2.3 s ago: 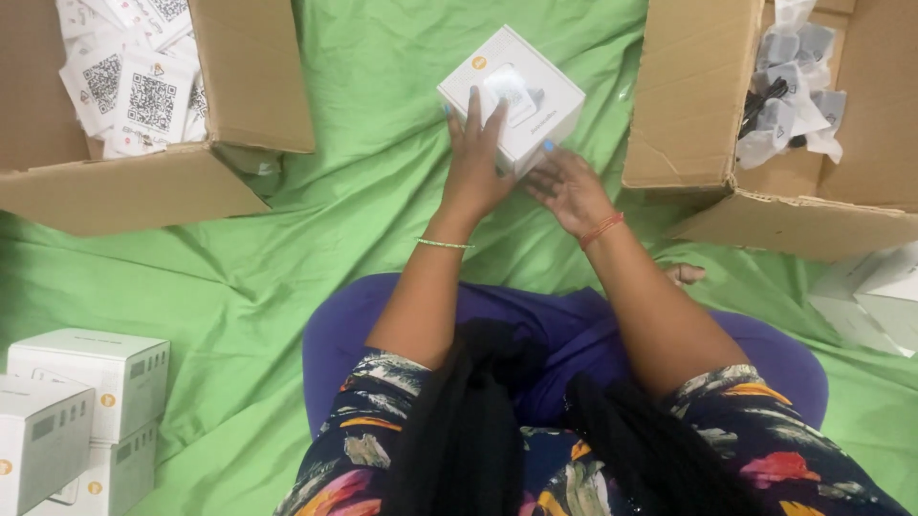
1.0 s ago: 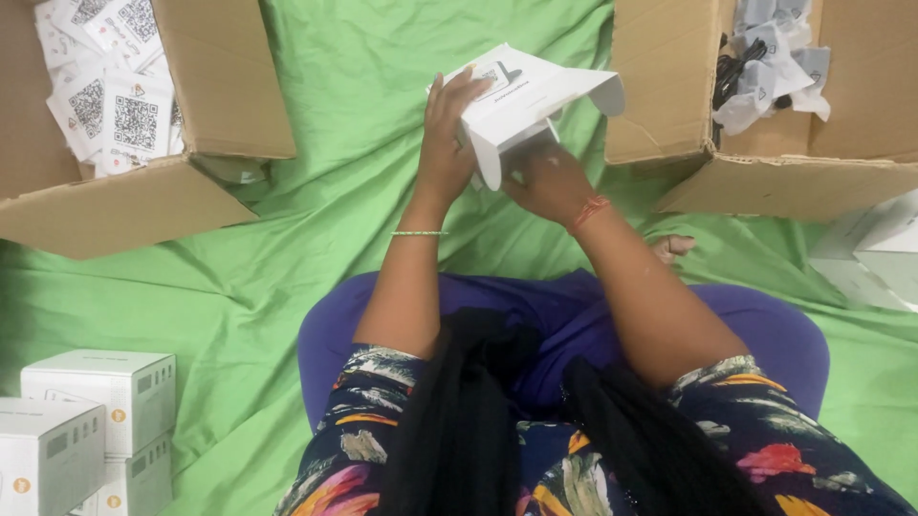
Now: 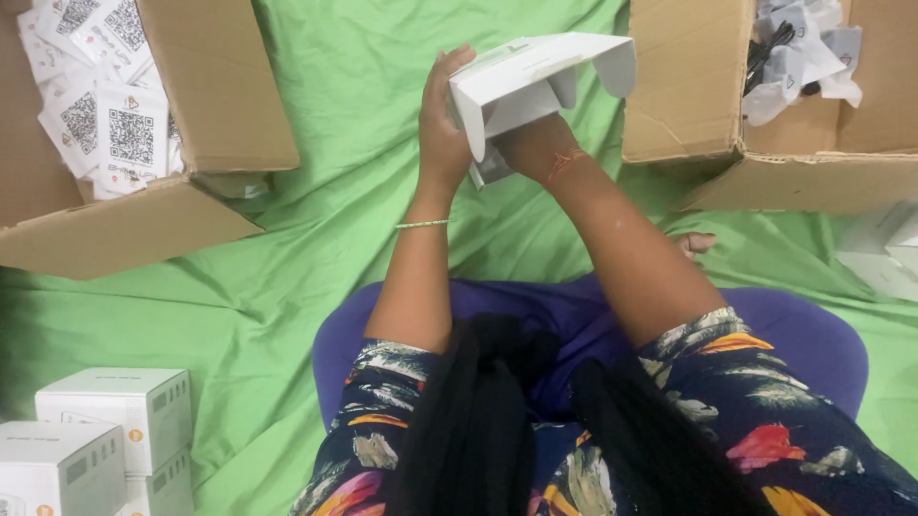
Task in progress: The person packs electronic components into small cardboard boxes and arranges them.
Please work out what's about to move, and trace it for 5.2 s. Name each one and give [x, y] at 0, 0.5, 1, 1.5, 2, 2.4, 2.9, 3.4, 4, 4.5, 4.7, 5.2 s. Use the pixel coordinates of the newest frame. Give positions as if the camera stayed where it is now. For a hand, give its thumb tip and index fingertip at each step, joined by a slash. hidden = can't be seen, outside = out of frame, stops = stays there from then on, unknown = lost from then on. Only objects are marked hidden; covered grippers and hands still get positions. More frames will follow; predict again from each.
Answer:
small white product box: [519, 103] [510, 95] [508, 87] [509, 87] [507, 82] [569, 98] [569, 98] [515, 104] [481, 94] [473, 101] stops
plastic-wrapped charger with black cable: hidden hidden hidden hidden hidden [604, 152] [734, 53] hidden hidden hidden hidden hidden
left hand: [499, 102]/[470, 54] [464, 63]/[448, 48] [451, 54]/[446, 39] [455, 55]/[443, 38] [450, 58]/[440, 44] [452, 158]/[441, 81] [732, 92]/[741, 26] [465, 106]/[424, 45] [461, 126]/[406, 47] [452, 133]/[413, 62] [449, 129]/[406, 58] [440, 113]/[392, 42]
right hand: [493, 119]/[484, 95] [508, 127]/[491, 113] [489, 122]/[483, 106] [472, 130]/[471, 96] [501, 148]/[480, 125] [590, 183]/[577, 132] [739, 37]/[716, 31] [530, 108]/[541, 22] [477, 154]/[456, 127] [449, 116]/[448, 88] [506, 143]/[476, 128] [513, 84]/[518, 58]

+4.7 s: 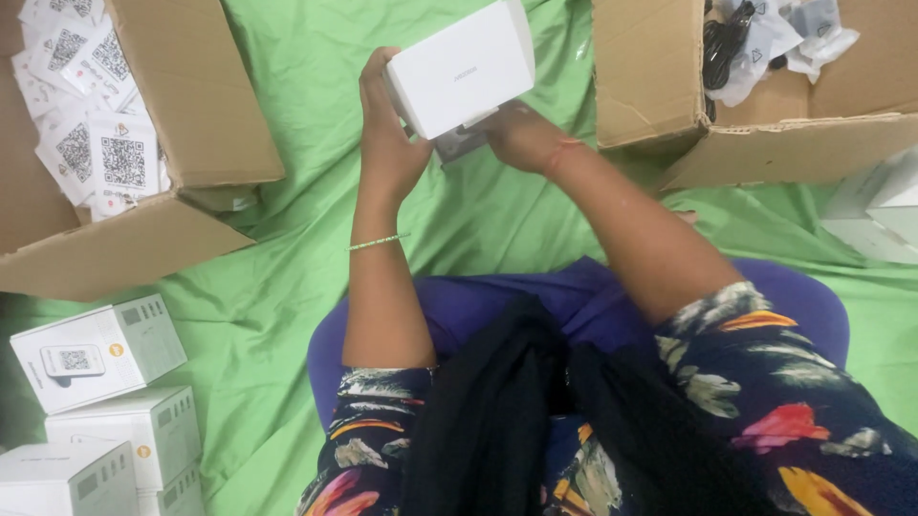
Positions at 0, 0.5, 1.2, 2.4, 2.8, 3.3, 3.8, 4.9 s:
small white product box: [459, 83] [460, 80] [467, 87] [466, 87] [466, 112] [468, 120] [484, 91] [482, 84]
left hand: [440, 116]/[390, 45] [430, 100]/[375, 30] [437, 116]/[386, 31] [423, 101]/[392, 31] [394, 188]/[408, 98] [446, 188]/[395, 102] [438, 96]/[436, 90] [422, 89]/[420, 89]
right hand: [500, 128]/[469, 115] [503, 65]/[505, 37] [498, 80]/[517, 30] [490, 95]/[498, 18] [527, 172]/[493, 86] [510, 184]/[512, 92] [552, 37]/[526, 92] [535, 44]/[548, 87]

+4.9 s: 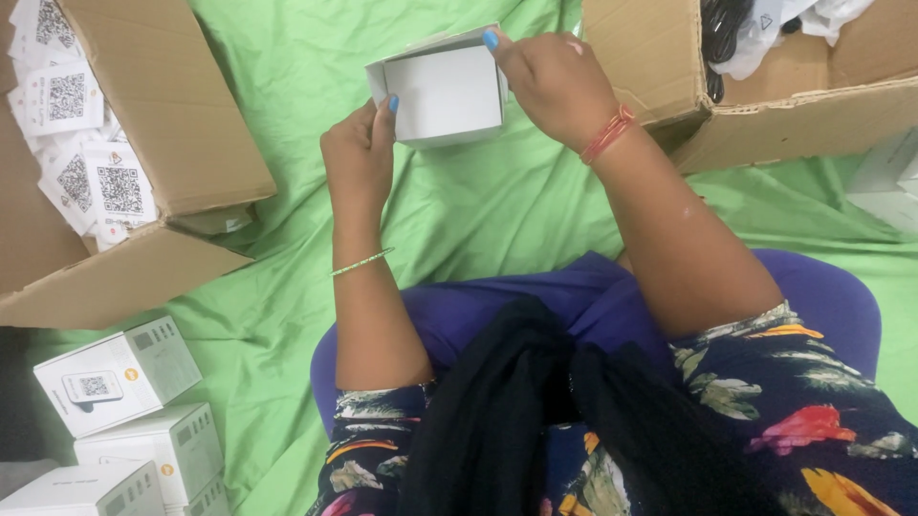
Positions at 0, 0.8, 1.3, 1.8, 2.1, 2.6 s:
small white product box: [442, 89] [460, 91] [448, 98] outside outside outside
left hand: [387, 98]/[389, 97] [425, 126]/[391, 76] [418, 116]/[363, 80] [509, 83]/[463, 30] outside [863, 83]/outside
right hand: [493, 41]/[516, 82] [502, 144]/[485, 51] [505, 43]/[529, 12] outside outside [909, 64]/outside

